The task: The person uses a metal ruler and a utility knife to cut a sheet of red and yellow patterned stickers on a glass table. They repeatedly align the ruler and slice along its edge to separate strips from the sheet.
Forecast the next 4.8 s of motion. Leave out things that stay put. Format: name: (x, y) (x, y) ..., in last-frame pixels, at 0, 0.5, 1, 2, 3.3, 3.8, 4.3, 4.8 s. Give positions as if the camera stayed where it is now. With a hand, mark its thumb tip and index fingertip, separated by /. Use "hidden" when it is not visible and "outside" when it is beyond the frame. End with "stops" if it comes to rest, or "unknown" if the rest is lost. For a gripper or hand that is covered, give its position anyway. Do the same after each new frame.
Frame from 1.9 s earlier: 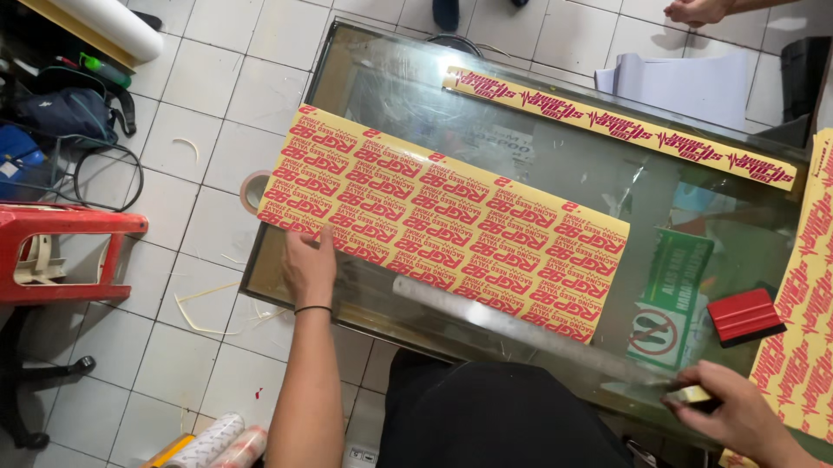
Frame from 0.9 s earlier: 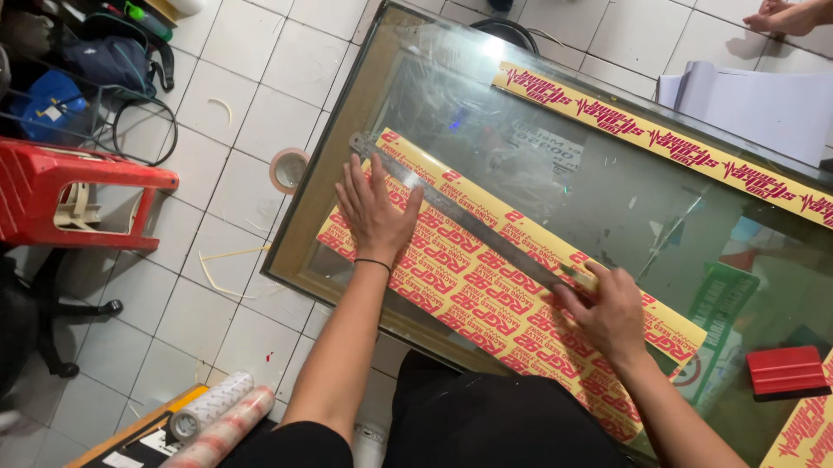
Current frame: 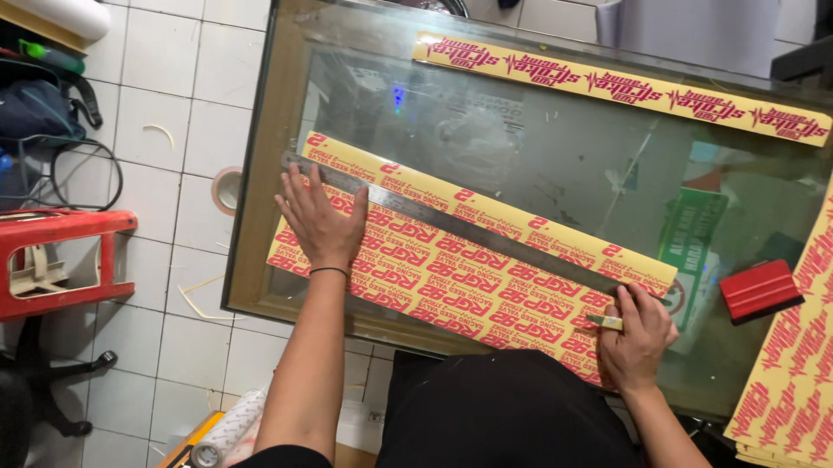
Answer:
yellow sticker sheet with red RGP logos: (471, 256) (471, 256) (440, 271) (319, 237) (392, 216) stops
long metal ruler: (479, 237) (464, 228) (431, 246) (395, 227) (399, 170) stops
yellow utility knife: (607, 321) (599, 288) (576, 282) (524, 299) (510, 244) (510, 246) (512, 244) (511, 257)
left hand: (363, 187)/(314, 164) (366, 190)/(317, 167) (417, 289)/(388, 256) (355, 255)/(315, 235) (371, 256)/(373, 242) (305, 266)/(291, 247) (304, 235)/(305, 242) (301, 245)/(292, 233)
right hand: (614, 309)/(618, 290) (587, 293)/(600, 270) (575, 298)/(581, 276) (501, 308)/(517, 286) (508, 257)/(519, 241) (508, 257)/(518, 241) (507, 256)/(519, 241) (503, 267)/(519, 255)

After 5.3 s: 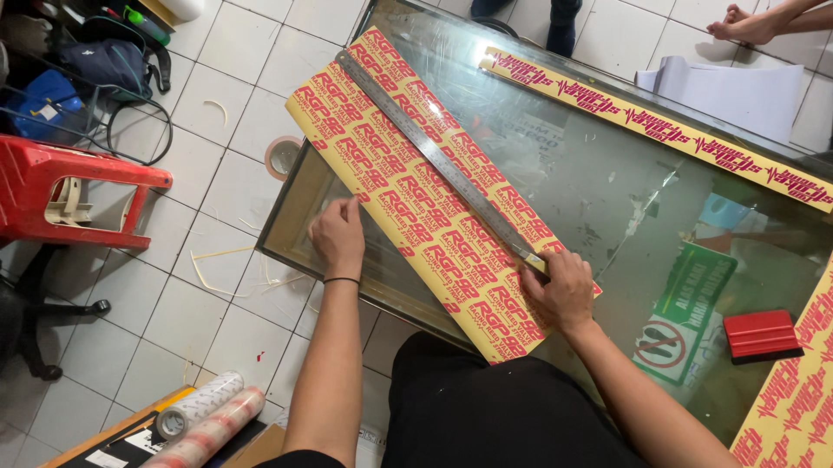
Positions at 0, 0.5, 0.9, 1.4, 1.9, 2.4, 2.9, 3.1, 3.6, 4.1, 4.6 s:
yellow sticker sheet with red RGP logos: (437, 195) (438, 196) (375, 224) (376, 178) (400, 183) (378, 205) (447, 215) (465, 231) (485, 232) stops
long metal ruler: (446, 165) (448, 166) (425, 184) (422, 164) (431, 167) (434, 164) (444, 191) (464, 212) (480, 211) (495, 224) (504, 221)
yellow utility knife: (531, 260) (535, 259) (525, 267) (529, 268) (533, 267) (533, 262) (544, 270) (569, 292) (575, 289) (595, 327) (612, 319)
left hand: (359, 199)/(355, 208) (433, 222)/(407, 182) (389, 248)/(358, 218) (400, 211)/(361, 187) (425, 217)/(390, 185) (407, 245)/(369, 213) (470, 260)/(445, 230) (485, 275)/(458, 236) (400, 148)/(368, 117) (392, 154)/(366, 133) (409, 159)/(376, 133)
right hand: (525, 268)/(540, 258) (527, 268)/(540, 254) (503, 274)/(519, 260) (507, 274)/(523, 264) (509, 272)/(526, 261) (509, 269)/(528, 259) (525, 281)/(539, 264) (554, 304)/(564, 283) (568, 298)/(577, 279) (594, 333)/(604, 309) (613, 324)/(620, 301)

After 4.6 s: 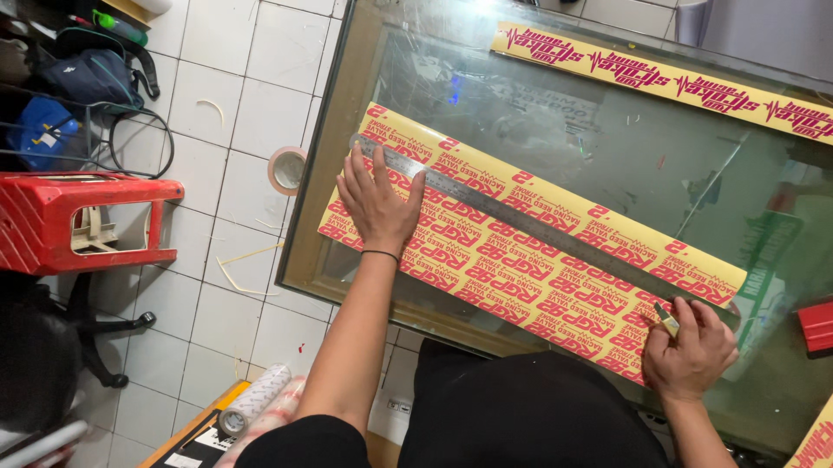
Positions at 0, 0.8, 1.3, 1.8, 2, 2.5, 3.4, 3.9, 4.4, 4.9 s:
yellow utility knife: (668, 322) (685, 329) (697, 325) (698, 327) (697, 330) (693, 333) (696, 334) (699, 330) stops
left hand: (420, 174)/(380, 148) (421, 168)/(367, 139) (417, 162)/(364, 134) (418, 167)/(369, 140) (408, 168)/(371, 150) (396, 167)/(372, 165) (396, 166)/(372, 165) (403, 163)/(373, 156) (408, 165)/(373, 147) (410, 165)/(376, 140)
right hand: (669, 326)/(677, 302) (684, 332)/(694, 313) (692, 328)/(705, 308) (695, 330)/(704, 315) (697, 333)/(704, 328) (693, 338)/(701, 335) (694, 336)/(702, 334) (694, 332)/(704, 317) (699, 334)/(707, 314) (696, 334)/(710, 310)

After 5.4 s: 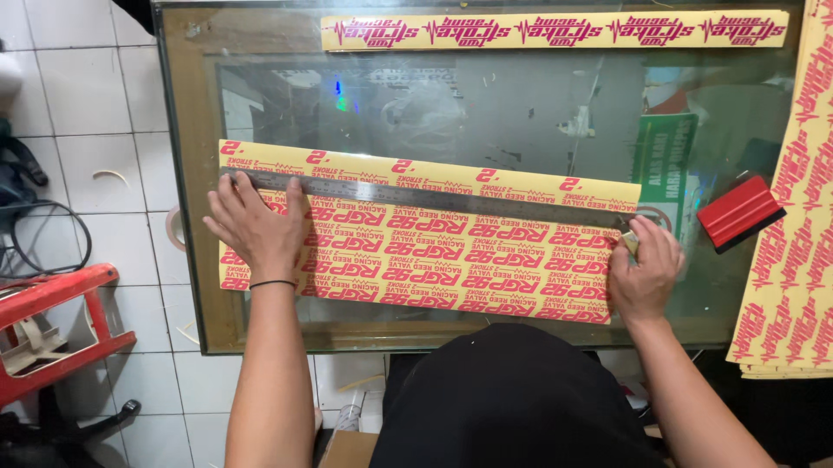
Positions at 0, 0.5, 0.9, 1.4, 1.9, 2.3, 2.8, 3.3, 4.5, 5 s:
left hand: (294, 183)/(238, 174) (303, 178)/(239, 168) (305, 177)/(239, 168) (306, 176)/(240, 167) (306, 174)/(240, 165) (305, 176)/(239, 167) (307, 174)/(241, 165) (291, 176)/(221, 173) (294, 175)/(226, 166) (313, 173)/(226, 166)
right hand: (626, 244)/(631, 223) (618, 242)/(625, 216) (619, 244)/(623, 221) (619, 244)/(626, 215) (618, 243)/(626, 213) (620, 244)/(626, 216) (618, 242)/(627, 212) (615, 239)/(622, 208) (619, 245)/(628, 219) (618, 245)/(625, 217)

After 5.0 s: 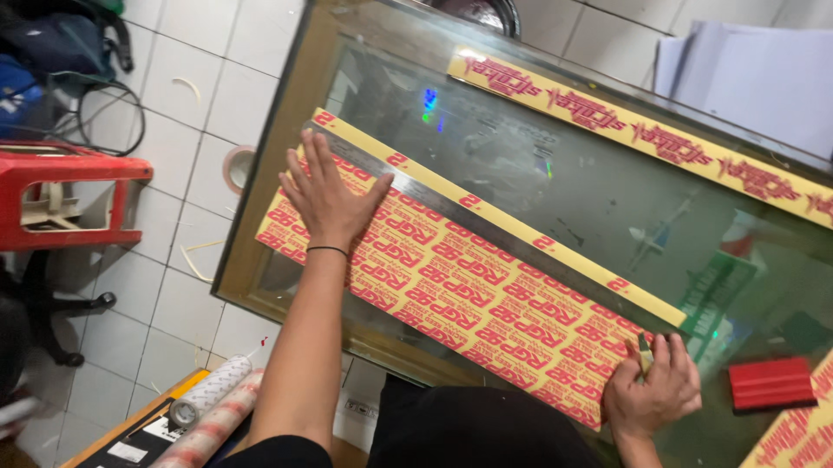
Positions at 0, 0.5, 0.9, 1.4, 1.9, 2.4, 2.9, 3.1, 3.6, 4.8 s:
long metal ruler: (492, 234) (485, 231) (485, 233) (494, 236) (495, 233) (483, 230) (460, 229) (445, 221) (445, 218) (457, 223)
yellow utility knife: (646, 356) (641, 358) (636, 352) (645, 355) (646, 353) (683, 359) (371, 145) (332, 118) (335, 126) (438, 186)
left hand: (391, 174)/(317, 134) (393, 175)/(318, 133) (383, 175)/(306, 135) (389, 175)/(315, 135) (391, 173)/(316, 135) (398, 180)/(313, 136) (383, 183)/(314, 134) (350, 192)/(305, 134) (345, 191)/(312, 133) (480, 233)/(418, 200)
right hand: (641, 360)/(659, 338) (636, 364)/(658, 340) (632, 360)/(652, 333) (641, 361)/(659, 339) (643, 359)/(662, 337) (674, 357)/(658, 366) (389, 170)/(377, 142) (351, 137)/(345, 125) (356, 141)/(357, 135) (470, 190)/(474, 194)

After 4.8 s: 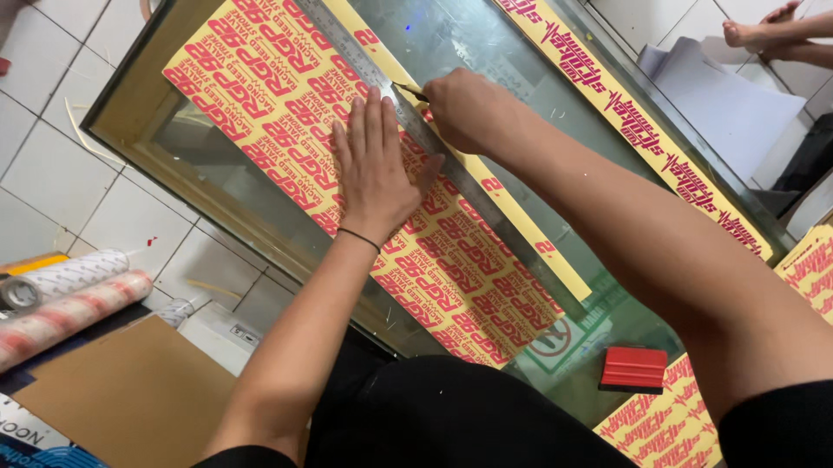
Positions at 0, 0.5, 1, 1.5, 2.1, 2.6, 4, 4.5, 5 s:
long metal ruler: (422, 137) (429, 139) (429, 140) (427, 143) (433, 145) (442, 155) (443, 158) (443, 159) (444, 167)
yellow utility knife: (413, 91) (412, 91) (411, 91) (414, 103) (519, 224) (510, 201) (515, 220) (564, 278) (599, 320)
left hand: (443, 154)/(387, 96) (463, 173)/(387, 99) (462, 172)/(390, 99) (462, 174)/(390, 98) (464, 172)/(389, 98) (501, 220)/(440, 157) (511, 231)/(441, 157) (512, 230)/(442, 159) (505, 232)/(447, 158)
right hand: (446, 108)/(448, 115) (425, 106)/(444, 121) (431, 114)/(444, 120) (430, 121)/(439, 125) (524, 242)/(527, 240) (539, 226)/(538, 224) (530, 239)/(530, 235) (573, 300)/(567, 285) (611, 352)/(605, 327)

